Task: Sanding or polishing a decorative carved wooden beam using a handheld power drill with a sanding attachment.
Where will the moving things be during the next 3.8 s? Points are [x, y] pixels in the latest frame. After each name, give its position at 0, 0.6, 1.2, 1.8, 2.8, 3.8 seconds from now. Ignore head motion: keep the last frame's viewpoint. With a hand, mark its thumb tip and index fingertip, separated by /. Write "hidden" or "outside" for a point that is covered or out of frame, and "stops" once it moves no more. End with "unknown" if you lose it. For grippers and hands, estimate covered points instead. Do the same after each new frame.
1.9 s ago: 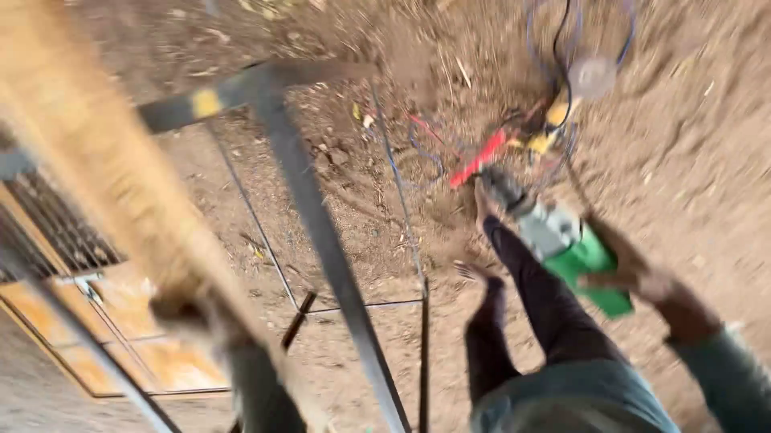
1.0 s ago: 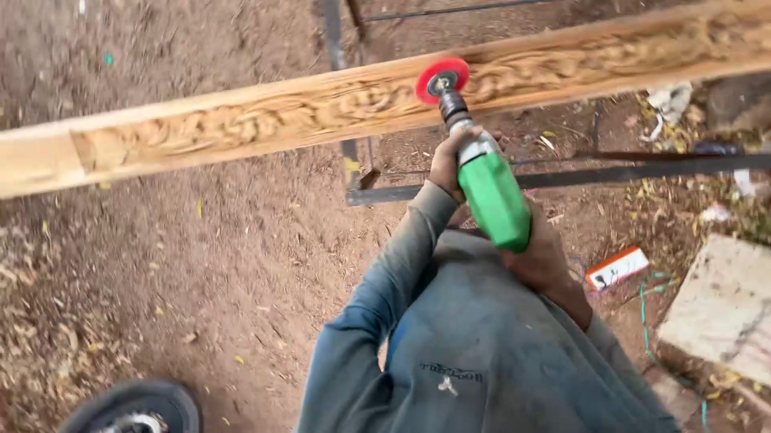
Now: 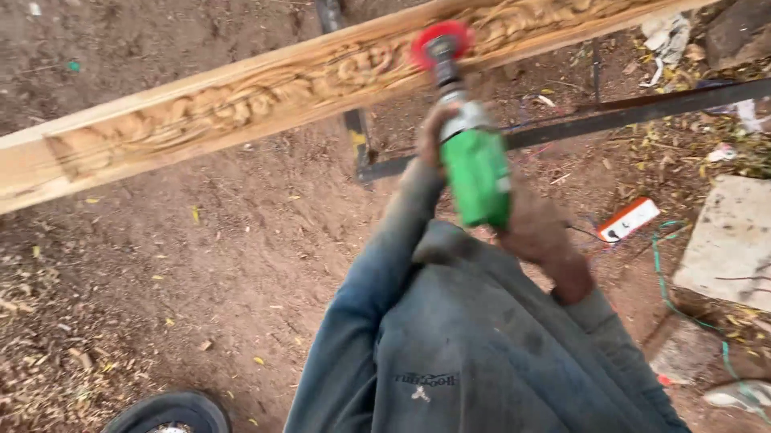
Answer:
green power drill with red sanding wheel: [467, 142] [359, 182] [220, 235] [231, 224] [204, 229] [184, 222]
left hand: [447, 109]/[483, 105] [342, 150]/[363, 147] [196, 217]/[217, 203] [210, 204]/[233, 196] [189, 205]/[210, 202] [171, 206]/[192, 201]
right hand: [484, 229]/[504, 173] [385, 248]/[397, 204] [275, 294]/[266, 248] [267, 282]/[261, 239] [225, 285]/[216, 244] [216, 289]/[206, 247]

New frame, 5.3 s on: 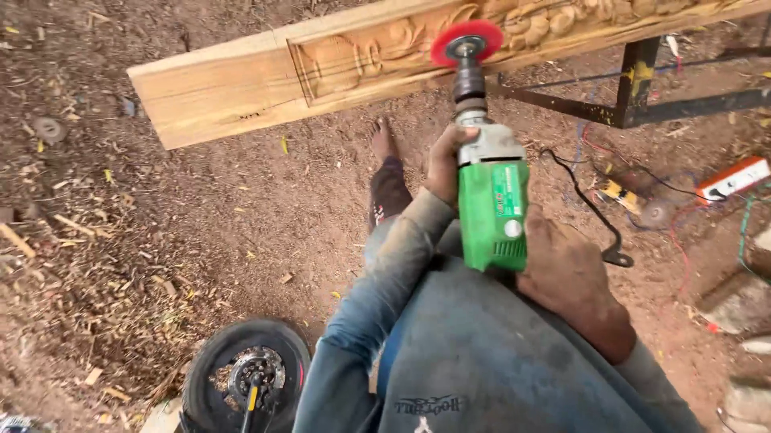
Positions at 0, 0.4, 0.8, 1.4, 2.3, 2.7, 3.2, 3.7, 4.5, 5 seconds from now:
green power drill with red sanding wheel: [487, 166] [419, 173] [474, 158] [488, 157] [469, 190] [550, 184] [539, 181] [560, 162] [555, 184] [594, 177]
left hand: [462, 128]/[487, 128] [398, 141]/[436, 133] [444, 123]/[477, 118] [460, 123]/[486, 119] [439, 152]/[468, 144] [526, 145]/[551, 146] [503, 145]/[529, 128] [540, 134]/[571, 135] [544, 149]/[572, 150] [574, 141]/[588, 135]
right hand: [520, 259]/[523, 204] [487, 254]/[480, 202] [520, 258]/[518, 194] [526, 260]/[527, 193] [515, 266]/[513, 225] [579, 285]/[592, 227] [598, 265]/[596, 211] [613, 270]/[617, 217] [611, 282]/[615, 218] [634, 273]/[647, 216]

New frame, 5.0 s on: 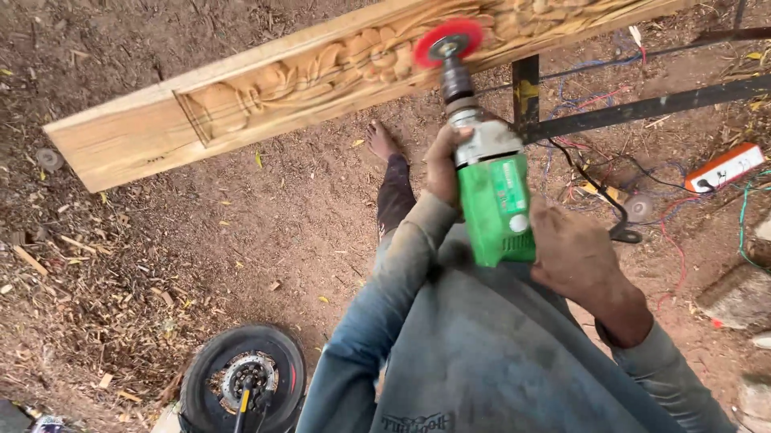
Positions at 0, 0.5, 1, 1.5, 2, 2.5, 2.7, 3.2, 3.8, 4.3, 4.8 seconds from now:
green power drill with red sanding wheel: [484, 162] [467, 153] [497, 153] [519, 151] [521, 150] [486, 151] [492, 150] [584, 112] [608, 136] [615, 145] [647, 136]
left hand: [458, 130]/[479, 122] [440, 129]/[468, 118] [475, 120]/[499, 111] [496, 115]/[532, 110] [499, 117]/[522, 118] [455, 118]/[493, 116] [467, 114]/[507, 114] [559, 84]/[589, 91] [580, 90]/[612, 90] [590, 94]/[627, 92] [612, 88]/[634, 83]
right hand: [534, 253]/[534, 196] [524, 244]/[519, 195] [553, 248]/[546, 190] [566, 242]/[568, 190] [572, 235]/[573, 192] [538, 234]/[534, 192] [542, 236]/[542, 192] [622, 224]/[638, 188] [638, 238]/[652, 189] [662, 239]/[679, 190] [708, 243]/[710, 165]

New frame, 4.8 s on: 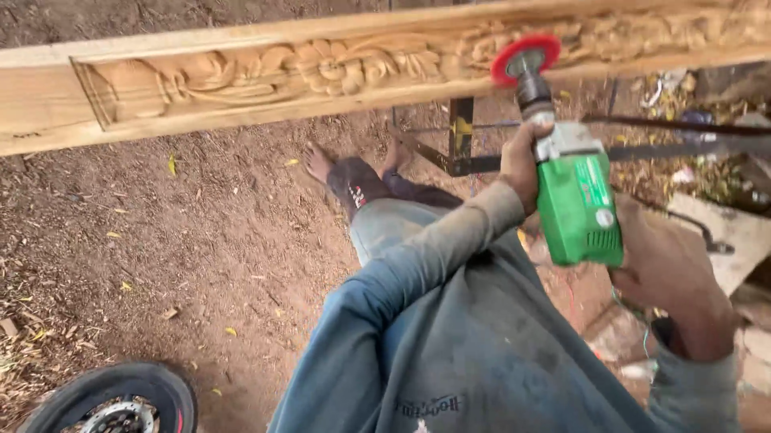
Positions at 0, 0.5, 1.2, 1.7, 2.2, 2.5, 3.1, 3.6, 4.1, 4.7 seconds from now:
green power drill with red sanding wheel: [566, 164] [565, 166] [551, 159] [550, 158] [473, 170] [383, 184] [262, 191] [291, 155] [287, 165] [301, 158]
left hand: [540, 121]/[556, 121] [535, 125]/[552, 122] [526, 115]/[546, 117] [526, 119]/[542, 122] [453, 137]/[480, 138] [354, 153]/[384, 155] [227, 158]/[268, 158] [273, 126]/[283, 122] [285, 138]/[287, 129] [295, 125]/[299, 120]
right hand: [610, 257]/[614, 190] [607, 261]/[607, 196] [595, 259]/[601, 191] [597, 258]/[604, 195] [517, 265]/[519, 210] [433, 274]/[422, 229] [340, 268]/[316, 226] [347, 259]/[336, 205] [292, 256]/[313, 218] [311, 252]/[327, 223]

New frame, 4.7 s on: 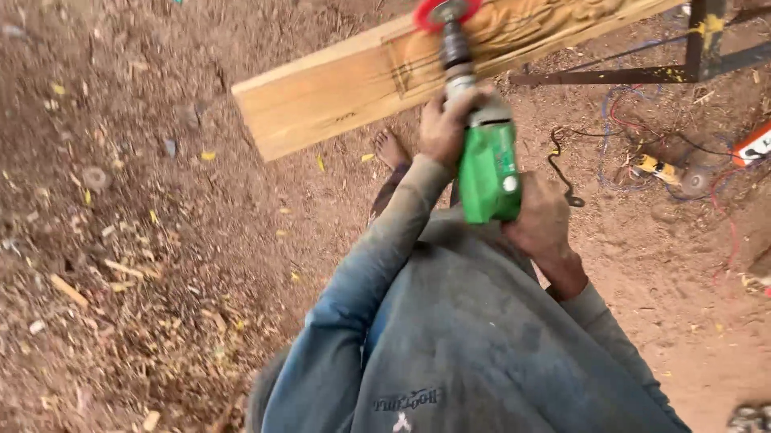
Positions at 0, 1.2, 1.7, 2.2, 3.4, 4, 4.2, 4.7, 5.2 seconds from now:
green power drill with red sanding wheel: [479, 125] [458, 157] [453, 103] [441, 109] [446, 49] [458, 126] [462, 149] [526, 118] [515, 82]
left hand: [473, 93]/[470, 89] [447, 119]/[445, 113] [439, 68]/[440, 61] [428, 71]/[442, 73] outside/[468, 12] [477, 88]/[481, 100] [473, 109]/[470, 121] [568, 72]/[559, 67] [547, 36]/[542, 44]
right hand: [500, 215]/[514, 184] [498, 218]/[508, 197] [500, 177]/[503, 152] [483, 191]/[486, 164] [426, 177]/[451, 129] [457, 202]/[482, 179] [479, 228]/[492, 194] [521, 220]/[529, 217] [474, 184]/[519, 165]

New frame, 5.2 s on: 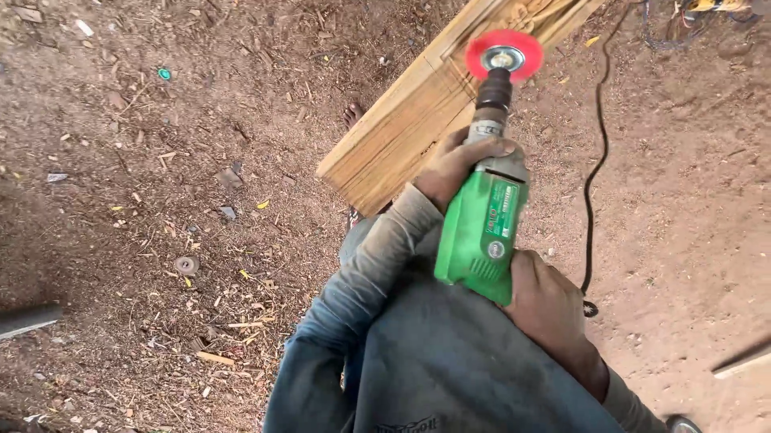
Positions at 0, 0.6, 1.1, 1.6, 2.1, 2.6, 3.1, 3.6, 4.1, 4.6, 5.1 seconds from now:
green power drill with red sanding wheel: [490, 186] [495, 196] [465, 200] [448, 209] [377, 201] [369, 200] [348, 206] [336, 212] [342, 211] [337, 217] [327, 219]
left hand: [504, 146]/[506, 136] [502, 154]/[504, 148] [468, 160]/[477, 150] [431, 185]/[436, 171] [346, 176]/[352, 163] [348, 188]/[356, 174] [310, 217]/[312, 201] [300, 232]/[305, 217] [313, 208]/[314, 193] [312, 204]/[315, 189] [303, 205]/[312, 189]
right hand: [480, 287]/[516, 257] [488, 302]/[519, 267] [501, 299]/[511, 265] [522, 288]/[504, 252] [461, 263]/[433, 229] [464, 248]/[427, 222] [441, 205]/[388, 190] [429, 187]/[380, 183] [418, 221]/[391, 215] [412, 265]/[380, 243] [396, 271]/[374, 255]

